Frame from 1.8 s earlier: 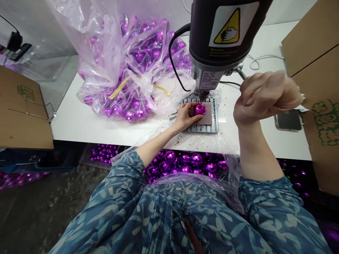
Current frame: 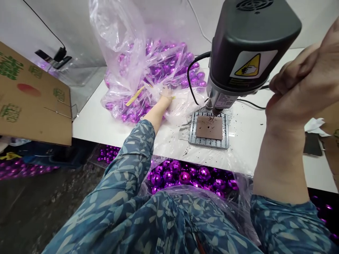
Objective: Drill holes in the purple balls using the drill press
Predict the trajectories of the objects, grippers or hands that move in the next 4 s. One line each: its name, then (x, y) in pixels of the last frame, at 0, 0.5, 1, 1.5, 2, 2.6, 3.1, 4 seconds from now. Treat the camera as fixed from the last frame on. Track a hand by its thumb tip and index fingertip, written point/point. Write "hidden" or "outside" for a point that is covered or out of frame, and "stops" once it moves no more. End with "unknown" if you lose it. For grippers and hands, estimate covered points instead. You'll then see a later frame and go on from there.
drill press feed lever: (264, 87) (264, 88) (262, 90) (262, 91) (263, 92) (263, 92) (258, 97) (258, 95)
shiny purple ball: hidden (185, 112) (193, 119) (204, 119) (209, 122) stops
right hand: outside/(310, 75) outside/(304, 73) outside/(306, 63) outside/(314, 67) outside/(315, 70) outside/(298, 68) (315, 90)/(292, 113) (330, 61)/(304, 89)

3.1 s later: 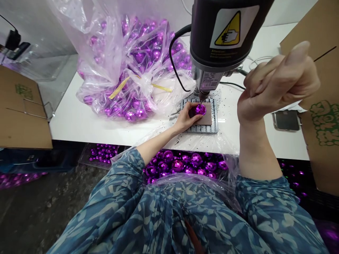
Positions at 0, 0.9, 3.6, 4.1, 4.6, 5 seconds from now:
drill press feed lever: (242, 72) (243, 70) (254, 52) (254, 52) (254, 53) (252, 58)
shiny purple ball: hidden hidden hidden hidden (172, 89) (172, 100)
right hand: (298, 53)/(276, 87) (316, 15)/(288, 59) unknown

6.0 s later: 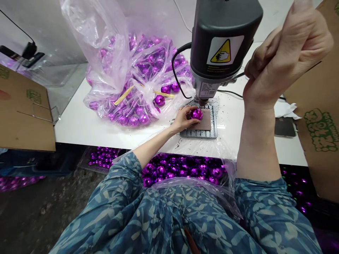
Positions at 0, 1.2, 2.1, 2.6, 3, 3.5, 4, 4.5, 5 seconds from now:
drill press feed lever: hidden (235, 84) (237, 80) (240, 77) (242, 74) (240, 75) (240, 76) stops
shiny purple ball: (175, 87) (175, 87) (175, 87) (175, 87) (176, 86) (168, 93) (189, 116) (196, 115) (199, 115)
left hand: (198, 120)/(197, 108) (203, 123)/(198, 111) (202, 122)/(198, 111) (186, 150)/(186, 145) (176, 92)/(180, 86) (168, 88)/(169, 88) (190, 114)/(189, 109) (198, 118)/(196, 109) (203, 121)/(199, 111)

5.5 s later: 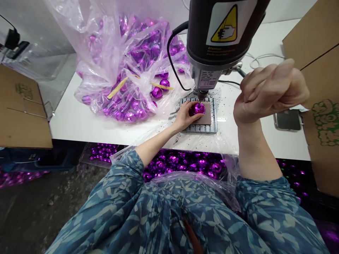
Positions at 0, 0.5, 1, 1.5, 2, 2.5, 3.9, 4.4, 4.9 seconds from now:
drill press feed lever: (241, 73) (238, 77) (247, 60) stops
shiny purple ball: (199, 109) (199, 109) (184, 146) hidden hidden hidden hidden hidden hidden
shiny purple ball: (165, 84) (165, 84) (165, 84) (165, 82) (178, 99) (193, 104) (186, 106) (248, 174) hidden
left hand: (203, 114)/(199, 104) (203, 114)/(200, 104) (191, 144)/(190, 133) (171, 80)/(169, 82) (180, 95)/(178, 94) (195, 102)/(191, 99) (190, 111)/(182, 101) (252, 176)/(244, 160) (208, 141)/(217, 146)
right hand: (282, 66)/(261, 92) (256, 89)/(246, 102) outside/(289, 10) unknown

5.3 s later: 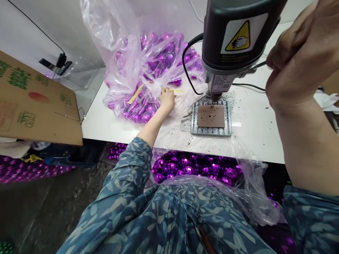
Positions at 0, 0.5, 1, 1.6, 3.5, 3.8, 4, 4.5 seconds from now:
drill press feed lever: (260, 65) (260, 65) (258, 67) (259, 68) (255, 73) (260, 66) (260, 64) (261, 59)
shiny purple ball: (167, 93) (178, 96) (203, 107) (209, 110) (212, 112) (205, 129) (199, 166) hidden
left hand: (176, 98)/(175, 96) (182, 97)/(181, 92) (204, 105)/(202, 99) (212, 114)/(208, 104) (214, 120)/(211, 107) (210, 139)/(209, 127) (196, 123)/(198, 122) (187, 83)/(186, 83)
right hand: outside/(300, 46) outside/(288, 37) outside/(300, 30) outside/(305, 32) (295, 59)/(264, 79) outside/(285, 32) outside/(297, 49) unknown

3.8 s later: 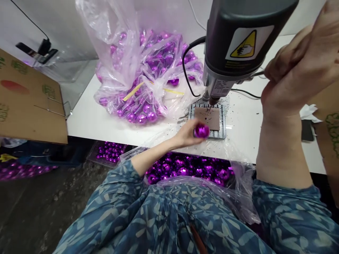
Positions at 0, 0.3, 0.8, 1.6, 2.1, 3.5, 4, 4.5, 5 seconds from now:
drill press feed lever: (258, 74) (259, 73) (262, 68) (261, 74) (261, 75) (253, 84) (256, 81) (261, 71) (265, 67)
shiny purple ball: (201, 131) (194, 168) hidden hidden hidden hidden hidden hidden hidden
shiny purple ball: (174, 82) (174, 82) (177, 85) (203, 111) (203, 112) (208, 115) (208, 116) (194, 167) hidden
left hand: (206, 141)/(205, 130) (193, 125)/(194, 124) (184, 84)/(183, 84) (205, 115)/(202, 106) (205, 118)/(201, 107) (210, 123)/(205, 111) (210, 123)/(205, 111) (194, 127)/(195, 127) (181, 76)/(179, 73)
right hand: outside/(282, 44) outside/(292, 62) outside/(291, 65) outside/(314, 59) outside/(308, 63) (284, 90)/(267, 106) (305, 61)/(274, 95) outside/(296, 47) outside/(309, 59)

